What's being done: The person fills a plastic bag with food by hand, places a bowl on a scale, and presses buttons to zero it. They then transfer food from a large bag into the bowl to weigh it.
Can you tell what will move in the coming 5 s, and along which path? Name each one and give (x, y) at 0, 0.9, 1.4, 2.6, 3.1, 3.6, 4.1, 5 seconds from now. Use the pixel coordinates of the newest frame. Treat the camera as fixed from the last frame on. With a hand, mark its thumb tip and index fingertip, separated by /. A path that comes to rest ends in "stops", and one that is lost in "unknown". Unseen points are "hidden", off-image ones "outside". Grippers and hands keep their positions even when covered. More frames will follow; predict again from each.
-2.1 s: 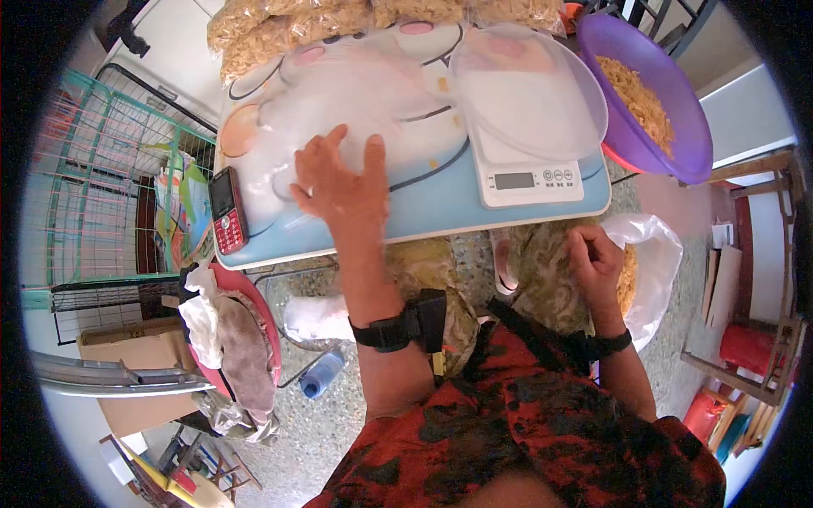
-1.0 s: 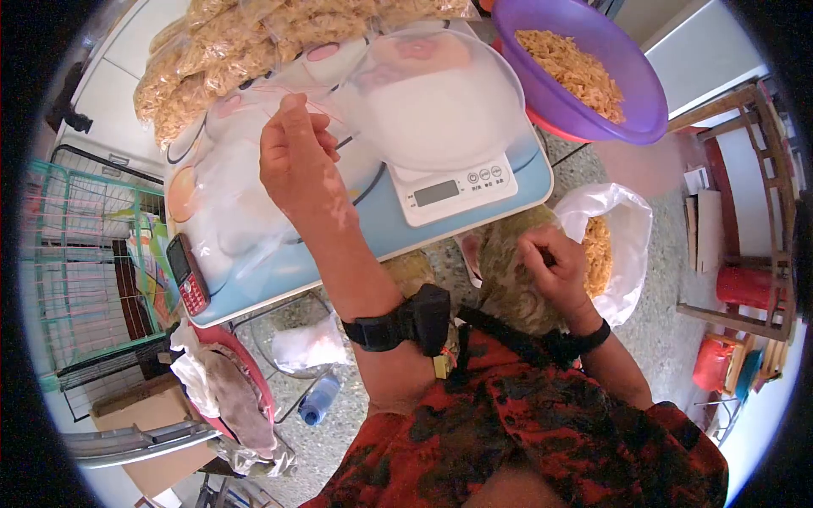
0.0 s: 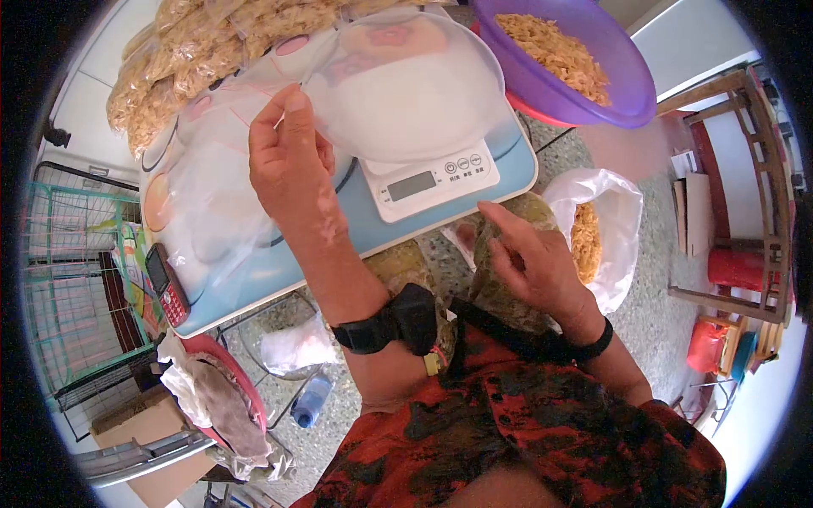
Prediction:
left hand: (300, 91)/(299, 97) (307, 85)/(295, 87) (312, 84)/(295, 86) (315, 84)/(298, 84) (321, 83)/(309, 75) (325, 88)/(310, 77) (315, 97)/(300, 80) (302, 102)/(286, 87)
right hand: (496, 250)/(488, 204) (482, 218)/(459, 165) (473, 215)/(454, 167) (508, 239)/(496, 229) (509, 236)/(496, 226) stops

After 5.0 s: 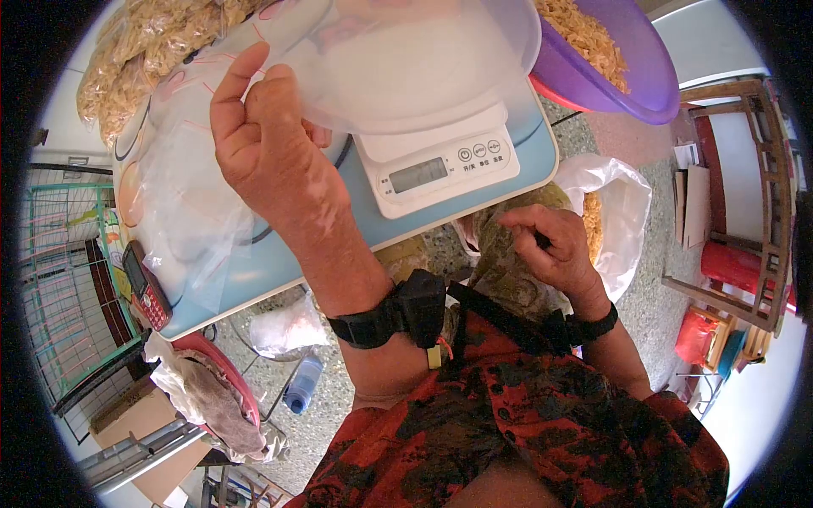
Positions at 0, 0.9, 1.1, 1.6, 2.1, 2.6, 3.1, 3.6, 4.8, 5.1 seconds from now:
left hand: (282, 74)/(263, 56) (283, 70)/(259, 52) (288, 74)/(264, 52) (280, 68)/(272, 54) (222, 86)/(248, 72) (229, 79)/(257, 66) (230, 79)/(257, 69) (238, 84)/(264, 73) (321, 80)/(283, 50) (296, 84)/(278, 65)
right hand: (520, 230)/(508, 221) (519, 231)/(507, 221) (531, 237)/(520, 222) (541, 218)/(526, 183) (527, 200)/(513, 150) (526, 186)/(497, 148) (569, 182)/(559, 155) (573, 235)/(576, 215) (562, 210)/(570, 198) (566, 196)/(576, 191)

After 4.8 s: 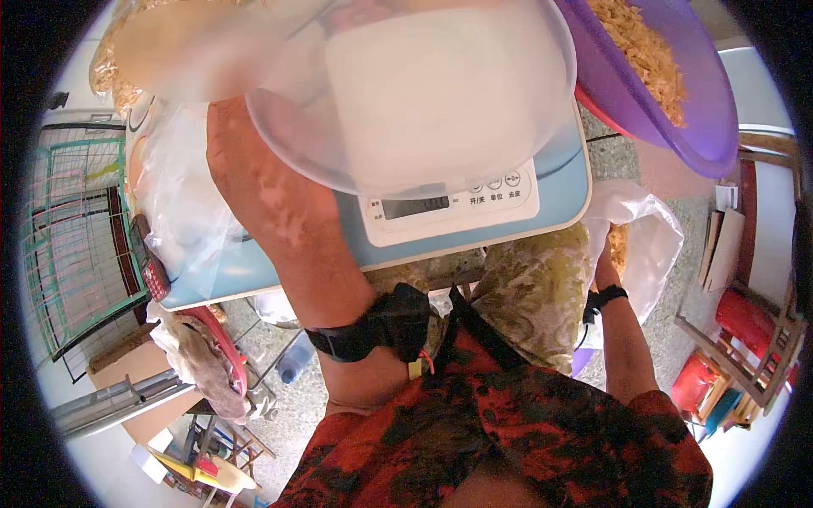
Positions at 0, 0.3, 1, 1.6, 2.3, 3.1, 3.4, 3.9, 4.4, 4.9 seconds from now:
handful of dried yellow food strips: hidden hidden hidden (617, 274) (682, 298) hidden outside (335, 28) (334, 47) (334, 47)
left hand: (308, 82)/(264, 48) (274, 91)/(264, 61) (215, 93)/(251, 64) (207, 99)/(242, 81) (207, 108)/(248, 86) (169, 118)/(215, 92) (180, 109)/(219, 87) (189, 104)/(218, 83) (151, 135)/(190, 98) (116, 192)/(161, 121)
right hand: (589, 234)/(600, 222) (596, 219)/(608, 215) (599, 233)/(613, 211) (630, 260)/(622, 247) (705, 301)/(693, 275) unknown

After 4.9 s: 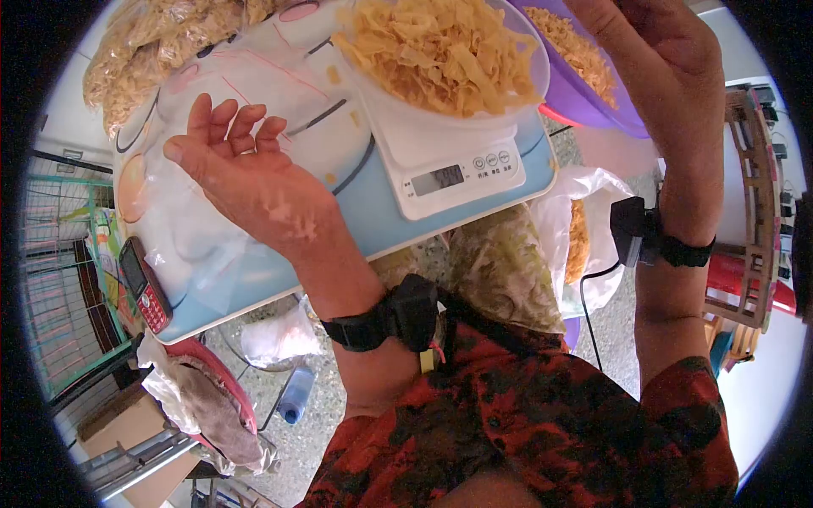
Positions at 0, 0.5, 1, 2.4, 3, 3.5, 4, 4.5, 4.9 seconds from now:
left hand: (165, 154)/(209, 103) (164, 152)/(214, 103) (165, 153)/(216, 103) (169, 147)/(218, 102) (168, 147)/(217, 102) (170, 146)/(216, 104) (174, 143)/(217, 103) (176, 138)/(219, 101) (176, 137)/(219, 100)
right hand: outside (549, 9)/outside (475, 66)/outside outside outside (617, 34)/(620, 15) (532, 1)/outside (396, 39)/outside (384, 39)/(398, 26)

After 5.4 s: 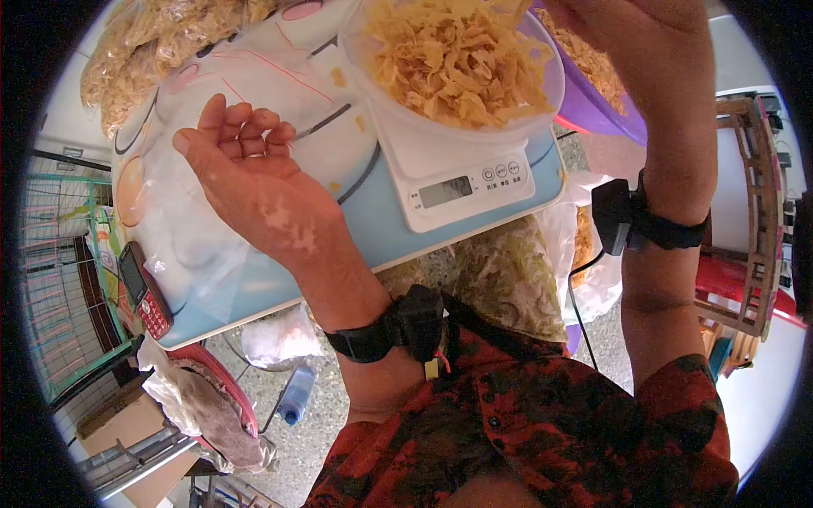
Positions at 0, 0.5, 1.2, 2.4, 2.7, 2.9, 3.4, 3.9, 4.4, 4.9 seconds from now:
left hand: (173, 145)/(222, 103) (175, 144)/(223, 103) (174, 145)/(224, 103) (177, 145)/(223, 103) (174, 144)/(224, 104) (176, 143)/(223, 105) (180, 142)/(225, 102) (196, 124)/(246, 86) (207, 114)/(257, 80) (200, 124)/(244, 88)
right hand: outside outside outside (640, 15)/outside (642, 13)/outside (668, 4)/outside (683, 17)/(688, 12) (611, 31)/(607, 16) (567, 32)/(558, 7) (499, 86)/(494, 63)

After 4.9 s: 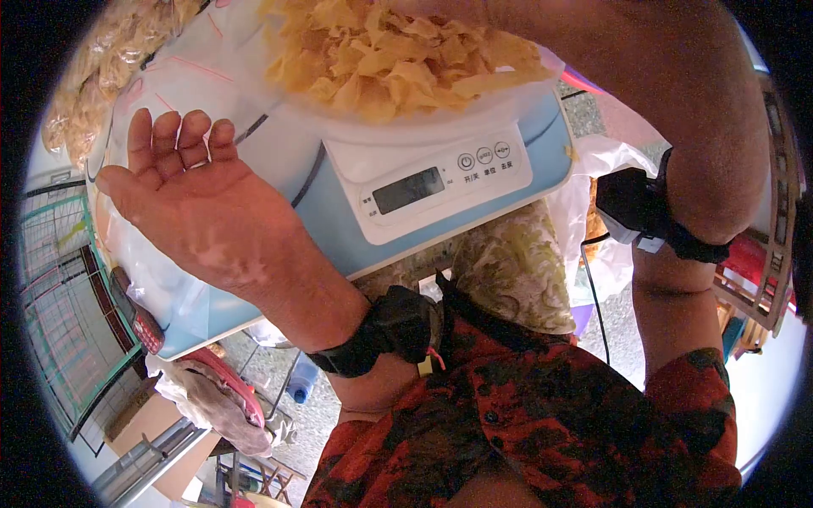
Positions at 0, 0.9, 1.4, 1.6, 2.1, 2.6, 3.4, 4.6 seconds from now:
left hand: (106, 186)/(149, 118) (102, 199)/(140, 130) (101, 206)/(136, 137) (102, 206)/(138, 136) (102, 206)/(135, 136) (104, 206)/(138, 135) (104, 209)/(136, 137) (103, 211)/(135, 142)
right hand: (450, 44)/(436, 7) (389, 8)/outside outside outside outside outside outside unknown

